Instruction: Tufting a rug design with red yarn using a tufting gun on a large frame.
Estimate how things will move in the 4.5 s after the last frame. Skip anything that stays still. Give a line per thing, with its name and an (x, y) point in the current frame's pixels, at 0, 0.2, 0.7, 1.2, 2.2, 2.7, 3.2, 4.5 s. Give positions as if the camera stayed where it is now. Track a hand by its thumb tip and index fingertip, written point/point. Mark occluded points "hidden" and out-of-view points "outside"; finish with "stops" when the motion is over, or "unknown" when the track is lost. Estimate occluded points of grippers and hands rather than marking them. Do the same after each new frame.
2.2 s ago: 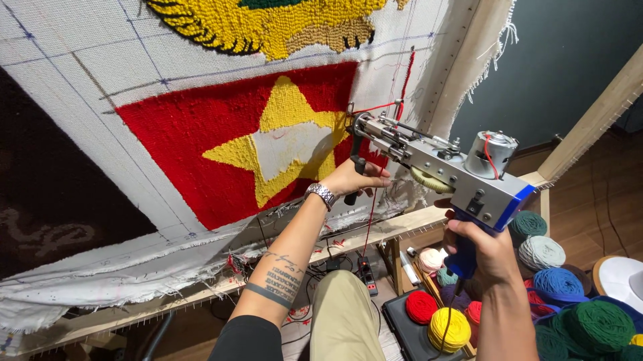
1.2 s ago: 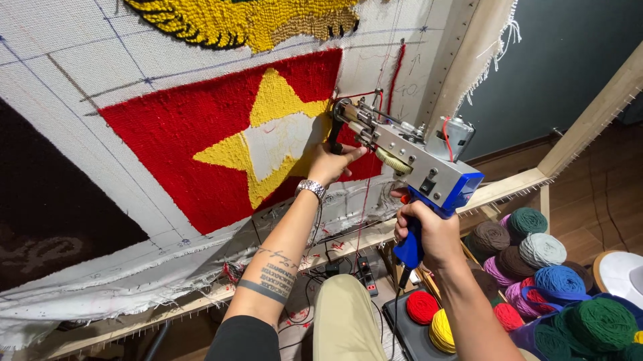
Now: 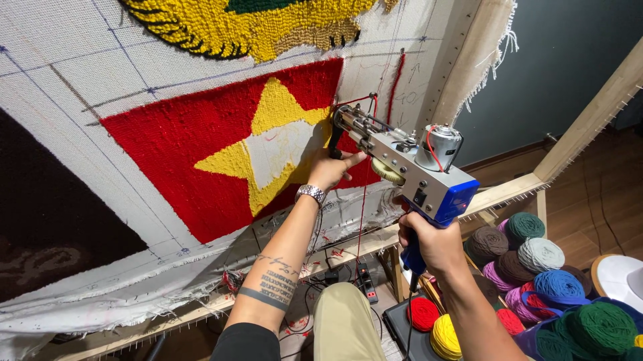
silver and blue tufting gun: (410, 168) (411, 167) (412, 164) (418, 160) (410, 153) (415, 149) (420, 142) (438, 133)
left hand: (363, 159)/(350, 163) (363, 158)/(351, 162) (362, 151)/(350, 155) (361, 145)/(350, 148) (359, 135)/(341, 139) (356, 127)/(328, 115) (354, 120)/(335, 125) (365, 112)/(346, 114)
right hand: (406, 219)/(405, 218) (402, 218)/(401, 213) (405, 212)/(400, 203) (407, 213)/(403, 200) (400, 207)/(396, 193) (402, 204)/(398, 189) (406, 197)/(405, 195) (423, 192)/(428, 196)

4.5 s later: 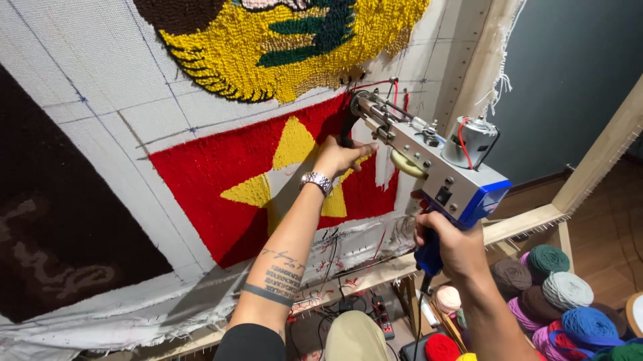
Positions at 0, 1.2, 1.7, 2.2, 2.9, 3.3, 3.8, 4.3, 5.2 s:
silver and blue tufting gun: (436, 166) (502, 208) (469, 217) (466, 219) (453, 207) (421, 198) stops
left hand: (373, 148)/(358, 150) (427, 210)/(422, 210) (409, 224)/(409, 222) (405, 224)/(401, 216) (399, 214)/(396, 208) (384, 197)/(379, 197) (367, 186)/(343, 166) (373, 182)/(365, 180) (366, 176)/(349, 156)
right hand: (421, 217)/(426, 220) (520, 274)/(507, 254) (486, 275)/(477, 259) (476, 270)/(476, 265) (461, 258)/(461, 256) (429, 249)/(427, 253) (413, 250)/(402, 230) (410, 246)/(404, 233) (407, 245)/(399, 230)

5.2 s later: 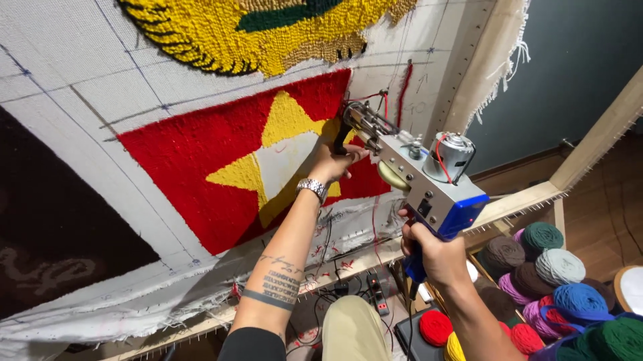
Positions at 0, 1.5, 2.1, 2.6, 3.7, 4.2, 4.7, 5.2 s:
silver and blue tufting gun: (420, 176) (426, 171) (431, 164) (434, 162) (454, 153) (529, 173) (530, 203) (513, 222)
left hand: (362, 155)/(344, 133) (358, 145)/(339, 129) (360, 138)/(350, 136) (364, 136)/(357, 137) (372, 131)/(377, 129) (440, 157)/(442, 160) (453, 177)/(448, 179) (398, 180)/(378, 162)
right hand: (409, 231)/(401, 215) (413, 224)/(405, 203) (416, 222)/(408, 201) (418, 221)/(409, 200) (443, 214)/(443, 194) (539, 250)/(531, 210) (540, 260)/(534, 219) (544, 268)/(551, 238)

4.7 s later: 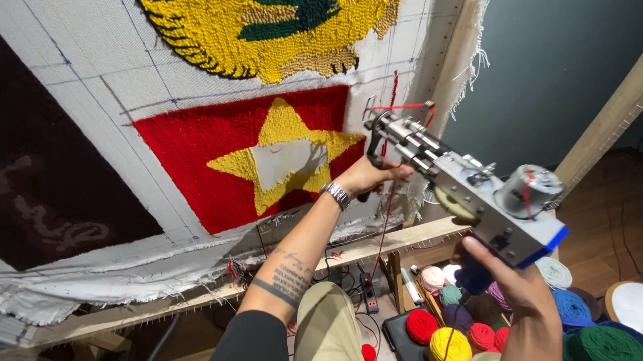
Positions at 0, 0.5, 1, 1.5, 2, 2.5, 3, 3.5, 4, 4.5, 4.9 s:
silver and blue tufting gun: (472, 198) (457, 214) (477, 211) (472, 209) (466, 210) (466, 213) (466, 215) (463, 217) (454, 223) (460, 229) (469, 234)
left hand: (408, 171)/(408, 174) (358, 171)/(346, 155) (338, 133)/(335, 127) (327, 145)/(326, 142) (334, 141)/(325, 136) (326, 160)/(324, 158) (327, 145)/(327, 146) (325, 183)/(319, 174) (370, 205)/(362, 196) (334, 201)/(314, 197) (322, 203)/(321, 203)
right hand: (470, 247)/(478, 214) (476, 255)/(491, 232) (479, 250)/(499, 238) (479, 249)/(499, 235) (477, 251)/(501, 234) (478, 254)/(498, 239) (477, 254)/(498, 240) (476, 256)/(492, 242) (469, 261)/(481, 248) (474, 266)/(487, 252) (486, 277)/(502, 262)

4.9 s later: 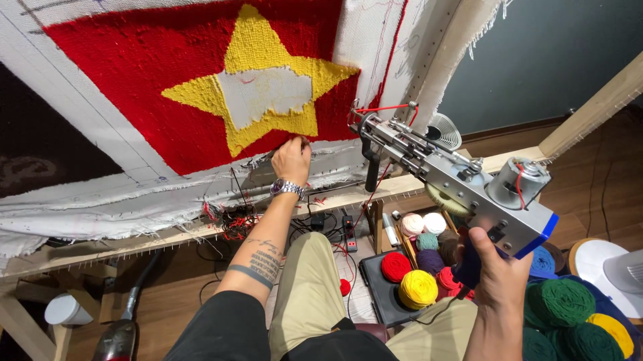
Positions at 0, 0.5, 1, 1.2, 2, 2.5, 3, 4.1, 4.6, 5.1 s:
silver and blue tufting gun: (466, 186) (468, 193) (428, 197) (412, 196) (393, 215) (421, 226) (417, 222) (421, 222) stops
left hand: (305, 144)/(304, 145) (306, 172)/(306, 162) (346, 207)/(345, 181) (353, 204)/(352, 185) (340, 206)/(340, 198) (289, 169)/(284, 160) (283, 164)/(283, 162) (289, 191)/(289, 188) (298, 176)/(298, 177) (306, 177)/(305, 184)
right hand: (478, 233)/(496, 218) (481, 240)/(499, 225) (447, 240)/(458, 225) (423, 234)/(437, 231) (392, 243)/(397, 257) (420, 264)/(426, 260) (417, 261)/(424, 255) (418, 262)/(426, 258) (420, 262)/(429, 256) (422, 261)/(431, 256)

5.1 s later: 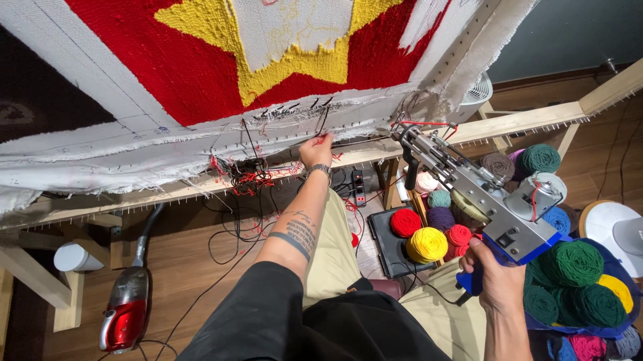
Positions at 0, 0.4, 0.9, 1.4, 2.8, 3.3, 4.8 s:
silver and blue tufting gun: (483, 197) (485, 202) (462, 194) (456, 200) (450, 198) (450, 201) (439, 194)
left hand: (330, 135)/(327, 142) (322, 156)/(322, 154) (267, 138)/(257, 134) (262, 165)/(261, 162) (258, 157)/(255, 154) (265, 160)/(257, 158) (300, 166)/(299, 166)
right hand: (475, 242)/(485, 236) (476, 244)/(485, 236) (455, 238)/(461, 229) (450, 242)/(461, 227) (449, 244)/(460, 230) (448, 244)/(460, 228) (438, 238)/(448, 227)

